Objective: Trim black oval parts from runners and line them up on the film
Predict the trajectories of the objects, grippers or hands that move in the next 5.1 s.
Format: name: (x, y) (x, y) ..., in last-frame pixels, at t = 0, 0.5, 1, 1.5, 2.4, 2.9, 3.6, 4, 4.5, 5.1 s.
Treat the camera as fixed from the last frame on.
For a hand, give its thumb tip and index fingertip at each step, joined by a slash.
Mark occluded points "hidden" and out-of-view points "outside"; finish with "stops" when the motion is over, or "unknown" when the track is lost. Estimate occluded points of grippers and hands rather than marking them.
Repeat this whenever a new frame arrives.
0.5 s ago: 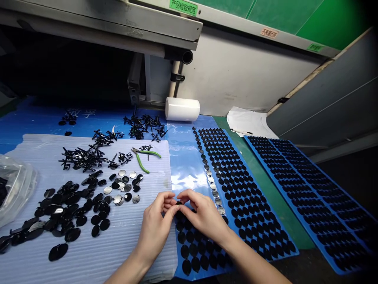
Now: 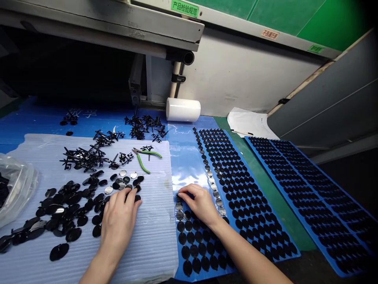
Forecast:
black oval part: (138, 198) (140, 201) (164, 211) (169, 208) (176, 188) stops
black oval part: (129, 197) (129, 197) (129, 197) (129, 197) (129, 196) (151, 198) (163, 196) (176, 180) stops
black oval part: (138, 189) (138, 189) (138, 189) (138, 189) (138, 189) (138, 189) (138, 189) (135, 182) (136, 183) (168, 191)
left hand: (138, 200)/(137, 191) (139, 203)/(140, 201) (164, 212)/(166, 213) (170, 210)/(171, 211) (131, 199)/(130, 194) (154, 201)/(151, 202) (162, 201)/(166, 205) (140, 185)/(137, 179) (140, 183)/(140, 184) (165, 187)/(169, 193)
right hand: (182, 193)/(180, 195) (180, 192)/(178, 194) (179, 193)/(177, 194) (177, 193)/(176, 195) (178, 184)/(176, 185) (177, 186)/(175, 187) (166, 199)/(165, 198) (179, 176)/(177, 177) (178, 178)/(175, 179) (172, 184)/(168, 182)

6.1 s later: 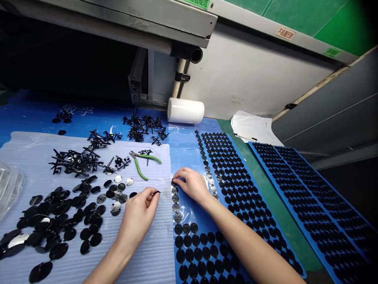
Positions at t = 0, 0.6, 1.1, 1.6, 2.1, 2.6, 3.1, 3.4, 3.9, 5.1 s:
black oval part: (157, 192) (166, 189) (174, 174) stops
black oval part: (129, 181) (129, 181) (130, 181) (134, 180) (163, 187) (176, 170) stops
left hand: (159, 194)/(160, 197) (168, 189)/(167, 194) (134, 183)/(132, 176) (134, 185)/(134, 179) (164, 188)/(165, 183) (168, 186)/(171, 174) (162, 189)/(167, 176) (162, 189)/(168, 177) (162, 189)/(169, 177) (128, 201)/(129, 192)
right hand: (175, 180)/(174, 181) (172, 185)/(170, 183) (177, 170)/(176, 171) (176, 173)/(173, 173) (175, 172)/(173, 171) (177, 168)/(174, 169) (174, 166)/(173, 166) (174, 166)/(172, 166) (174, 166)/(172, 165) (181, 176)/(177, 177)

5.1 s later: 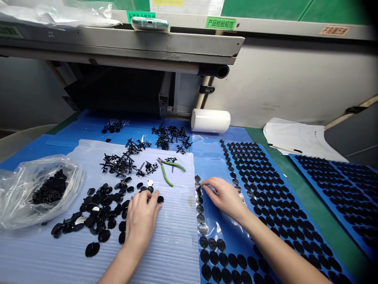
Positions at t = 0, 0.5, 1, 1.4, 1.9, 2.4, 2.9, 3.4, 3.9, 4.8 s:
black oval part: (160, 200) (193, 208) (199, 171) (197, 173) stops
black oval part: (149, 183) (149, 183) (150, 192) (153, 194) (162, 196) (183, 194) (192, 176) (199, 163) (197, 167) (196, 168)
black oval part: hidden hidden (157, 184) (161, 186) (162, 186) (162, 185) (162, 185) (161, 185) (175, 188) (195, 175)
left hand: (157, 203)/(158, 196) (195, 210)/(199, 209) (156, 198)/(156, 189) (157, 197)/(157, 189) (167, 196)/(168, 192) (185, 194)/(183, 190) (189, 206)/(197, 192) (162, 186)/(159, 180) (174, 192)/(175, 190) (195, 177)/(197, 179)
right hand: (207, 187)/(203, 187) (198, 209)/(193, 208) (202, 169)/(201, 170) (199, 170)/(198, 170) (199, 171)/(198, 170) (199, 173)/(198, 173) (191, 197)/(191, 198) (203, 162)/(200, 162) (200, 165)/(198, 164) (199, 171)/(197, 168)

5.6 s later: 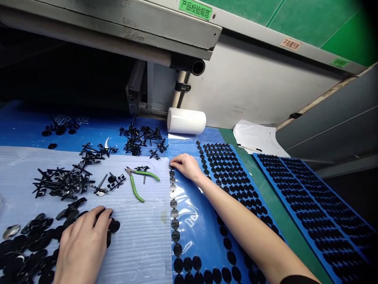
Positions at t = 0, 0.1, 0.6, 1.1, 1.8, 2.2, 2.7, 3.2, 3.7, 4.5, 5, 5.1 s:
black oval part: (100, 211) (100, 211) (100, 212) (118, 218) (150, 229) (177, 242) (186, 254) (185, 252) stops
black oval part: hidden hidden hidden hidden hidden (160, 262) (145, 282) outside (165, 282) (194, 252) stops
black oval part: hidden hidden hidden hidden hidden (113, 229) (113, 229) (113, 229) (113, 229) (115, 232) (160, 260) (167, 263)
right hand: (172, 164)/(170, 164) (171, 164)/(169, 164) (171, 164)/(170, 165) (171, 165)/(170, 165) (157, 232)/(158, 222) (181, 239)/(177, 238) (187, 247)/(184, 249) (187, 247)/(184, 247) outside (197, 248)/(191, 247) stops

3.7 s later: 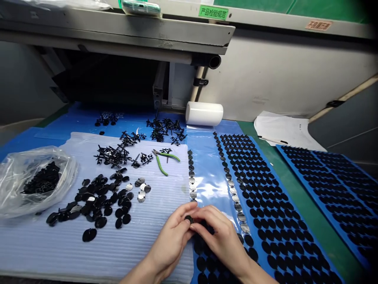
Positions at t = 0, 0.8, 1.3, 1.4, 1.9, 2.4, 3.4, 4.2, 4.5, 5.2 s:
black oval part: (188, 219) (210, 214) (209, 214) (211, 214) hidden hidden hidden (211, 215) stops
black oval part: (147, 189) (149, 191) (184, 209) (189, 211) (198, 211) (202, 203) hidden (202, 204) stops
black oval part: hidden hidden (152, 192) (152, 192) (152, 192) (150, 190) (194, 207) (209, 204) stops
black oval part: (141, 196) (141, 196) (141, 196) (141, 196) (141, 196) (141, 196) (141, 196) (149, 193) (181, 205) (214, 212)
left hand: (193, 219)/(197, 204) (150, 195)/(151, 189) (185, 207)/(183, 208) (191, 210)/(189, 210) (194, 216)/(190, 210) (151, 195)/(150, 189) (193, 206)/(192, 212) (154, 195)/(152, 192) (182, 205)/(181, 202) (183, 206)/(182, 196)
right hand: (195, 225)/(191, 221) (214, 211)/(208, 211) (215, 210)/(207, 212) (215, 209)/(208, 211) (206, 208)/(200, 207) (205, 200)/(202, 199) (200, 205)/(198, 202) (209, 201)/(208, 201) (210, 202)/(209, 202) (218, 211)/(213, 211)

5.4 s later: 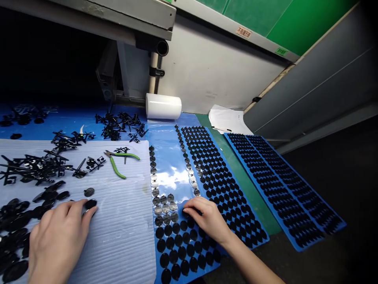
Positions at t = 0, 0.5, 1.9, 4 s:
black oval part: (90, 204) (148, 219) (190, 212) hidden
black oval part: (88, 215) (88, 215) (97, 214) (158, 218)
left hand: (96, 209)/(88, 201) (147, 222)/(143, 223) (95, 219)/(96, 213) (153, 216)/(153, 213)
right hand: (186, 208)/(184, 209) (182, 211)/(180, 212) (189, 209)/(186, 210) (172, 223)/(167, 217)

